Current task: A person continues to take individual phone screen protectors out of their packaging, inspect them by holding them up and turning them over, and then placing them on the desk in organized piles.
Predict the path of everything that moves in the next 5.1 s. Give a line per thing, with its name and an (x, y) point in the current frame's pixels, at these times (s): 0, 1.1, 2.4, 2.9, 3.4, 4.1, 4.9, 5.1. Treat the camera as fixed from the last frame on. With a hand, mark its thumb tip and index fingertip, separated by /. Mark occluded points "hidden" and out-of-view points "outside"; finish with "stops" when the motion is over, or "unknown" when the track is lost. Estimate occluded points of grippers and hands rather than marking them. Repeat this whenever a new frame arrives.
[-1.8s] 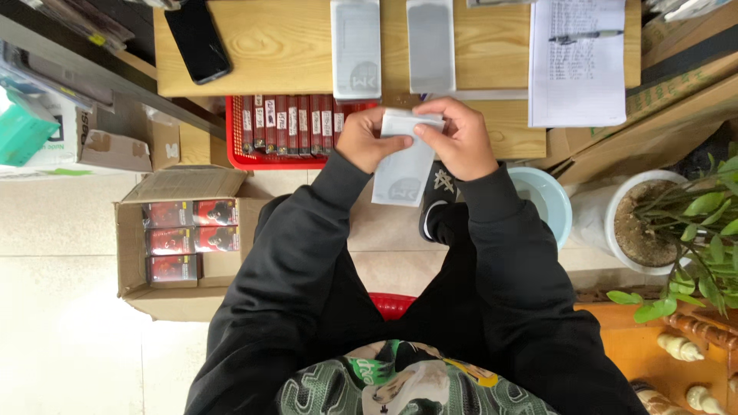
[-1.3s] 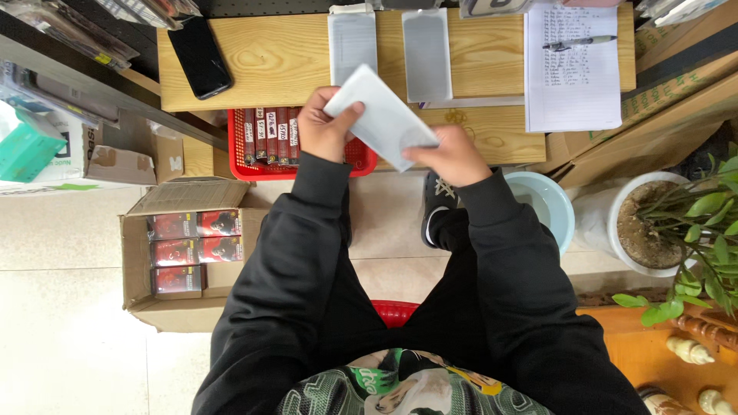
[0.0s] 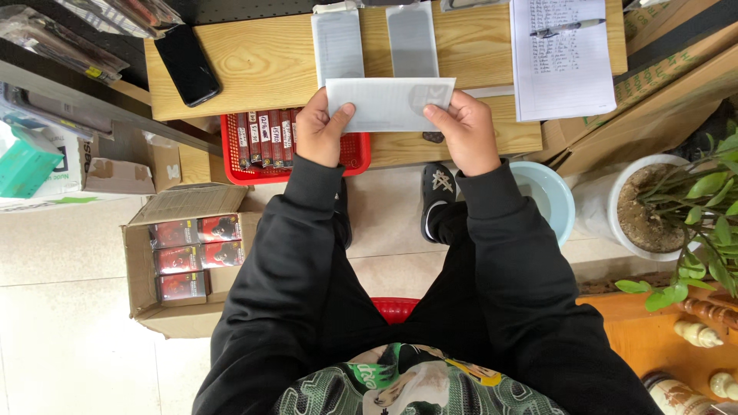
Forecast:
screen protector in white sleeve with round logo: (390, 105) (398, 105) (362, 99) (332, 59) (340, 68) stops
plain white protector sleeve: (413, 41) (413, 41) (413, 41) (413, 41) (413, 41) (444, 78) (416, 63) (416, 64)
left hand: (351, 107)/(350, 93) (398, 122)/(357, 108) (367, 106)/(343, 85) (334, 73)/(329, 56) (342, 75)/(329, 58) (383, 193)/(383, 176) (406, 221)/(404, 206) (406, 223)/(403, 207)
right hand: (423, 110)/(423, 104) (405, 121)/(443, 105) (388, 133)/(381, 119) (416, 108)/(421, 99) (400, 90)/(432, 66) (453, 94)/(459, 95) (434, 78)/(432, 82) (437, 78)/(435, 83)

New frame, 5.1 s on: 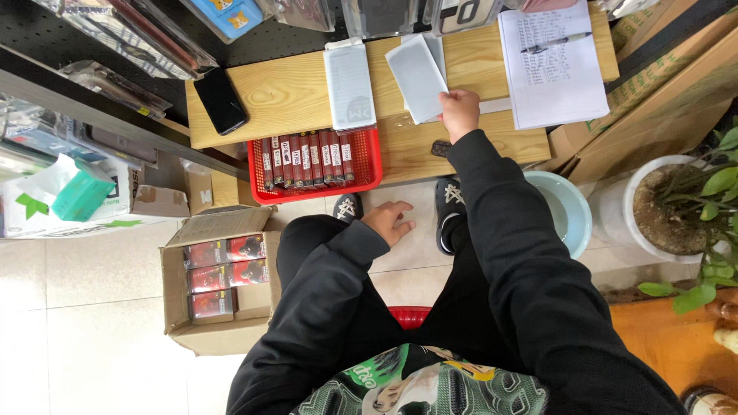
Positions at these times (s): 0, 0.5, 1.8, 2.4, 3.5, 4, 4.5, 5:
plain white protector sleeve: (417, 80) (426, 76) (366, 154) (434, 214) (422, 237) (403, 225) (386, 216) (354, 198)
black screen protector with eagle print: hidden hidden (357, 99) (445, 150) (432, 170) (409, 194) (395, 184) (371, 163)
left hand: (419, 225)/(416, 211) (420, 226)/(416, 210) (335, 146)/(395, 136) (399, 187)/(467, 194) (396, 176)/(460, 188) (375, 163)/(431, 167) (368, 157)/(415, 155) (336, 142)/(384, 129)
right hand: (438, 91)/(437, 96) (447, 89)/(447, 91) (392, 192)/(389, 188) (485, 146)/(431, 126) (470, 131)/(427, 106) (438, 139)/(413, 123) (414, 170)/(399, 129) (382, 230)/(352, 195)

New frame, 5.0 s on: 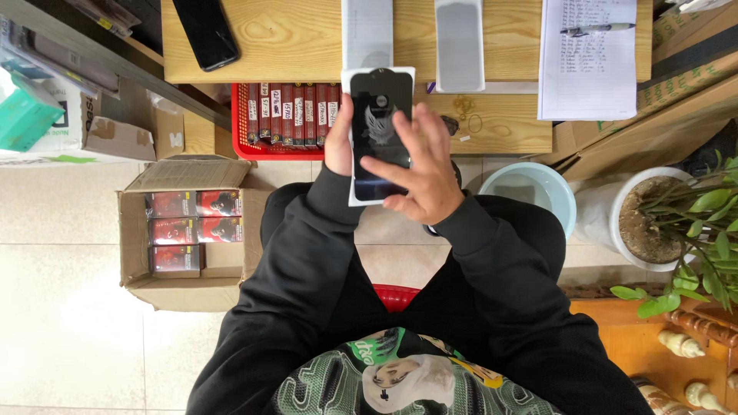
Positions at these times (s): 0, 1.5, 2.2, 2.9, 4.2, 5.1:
plain white protector sleeve: (360, 173) (349, 154) (354, 195) (369, 214) (354, 175) (358, 164)
black screen protector with eagle print: (382, 135) (375, 126) (385, 133) (407, 171) (371, 118) (361, 106)
left hand: (346, 104)/(403, 97) (337, 86)/(408, 90) (351, 100)/(412, 94) (397, 131)/(441, 173) (334, 87)/(390, 78) (314, 80)/(347, 57)
right hand: (391, 215)/(361, 170) (380, 236)/(353, 189) (376, 231)/(350, 195) (424, 178)/(401, 127) (412, 181)/(405, 127) (389, 217)/(368, 171)

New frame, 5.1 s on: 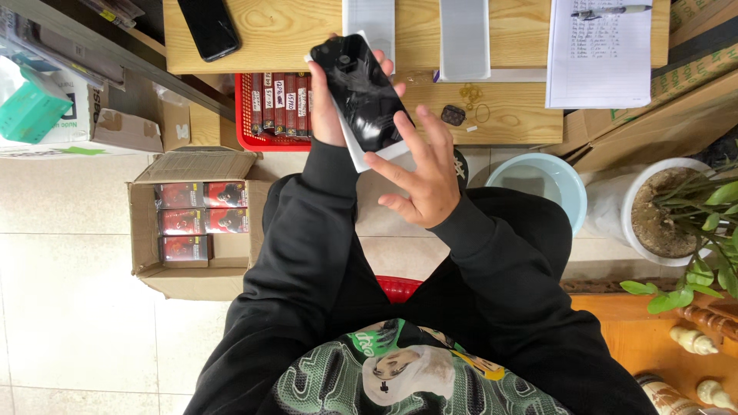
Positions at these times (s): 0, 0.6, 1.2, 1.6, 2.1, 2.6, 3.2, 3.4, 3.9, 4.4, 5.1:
plain white protector sleeve: (357, 154) (342, 164) (386, 136) (410, 151) (406, 138) (373, 124) (391, 133) (390, 134) (393, 132) (428, 130) (404, 206)
black screen protector with eagle print: (360, 95) (350, 102) (407, 137) (427, 154) (440, 146) (480, 145) (479, 131) (477, 130) (472, 141) (443, 120) (421, 148)
left hand: (312, 69)/(345, 45) (308, 71)/(340, 42) (396, 124)/(398, 71) (433, 192)/(418, 85) (426, 156)/(413, 84) (381, 110)/(386, 80) (404, 121)/(401, 86) (406, 120)/(402, 88) (396, 118)/(403, 82) (441, 156)/(440, 106) (383, 122)/(450, 145)
right hand: (386, 208)/(366, 162) (408, 202)/(394, 153) (424, 189)/(396, 141) (465, 156)/(439, 106) (475, 120)/(461, 77) (532, 119)/(479, 80) (528, 92)/(488, 60) (526, 90)/(486, 59) (523, 111)/(476, 74) (437, 126)/(452, 81) (459, 138)/(464, 100)

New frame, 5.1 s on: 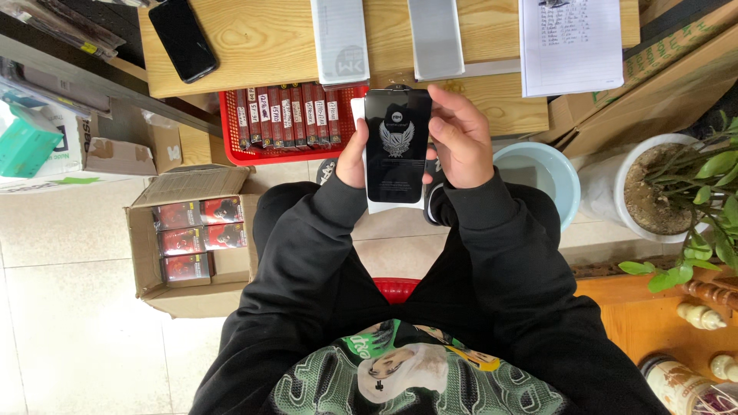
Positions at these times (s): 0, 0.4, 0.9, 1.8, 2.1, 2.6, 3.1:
plain white protector sleeve: (386, 204) (388, 203) (387, 206) (401, 181) (389, 140) (400, 160) (412, 198)
black screen protector with eagle print: (397, 145) (396, 144) (395, 141) (453, 131) (502, 105) (497, 110) (471, 121)
left hand: (358, 124)/(426, 140) (361, 121)/(423, 131) (362, 118)/(423, 123) (405, 144)/(419, 153) (378, 121)/(382, 116) (400, 160)/(394, 163) (423, 191)/(426, 189)
right hand: (432, 132)/(432, 95) (432, 132)/(432, 96) (431, 116)/(427, 88) (511, 82)/(467, 58) (580, 53)/(526, 20) (577, 55)/(515, 23) (531, 60)/(469, 49)

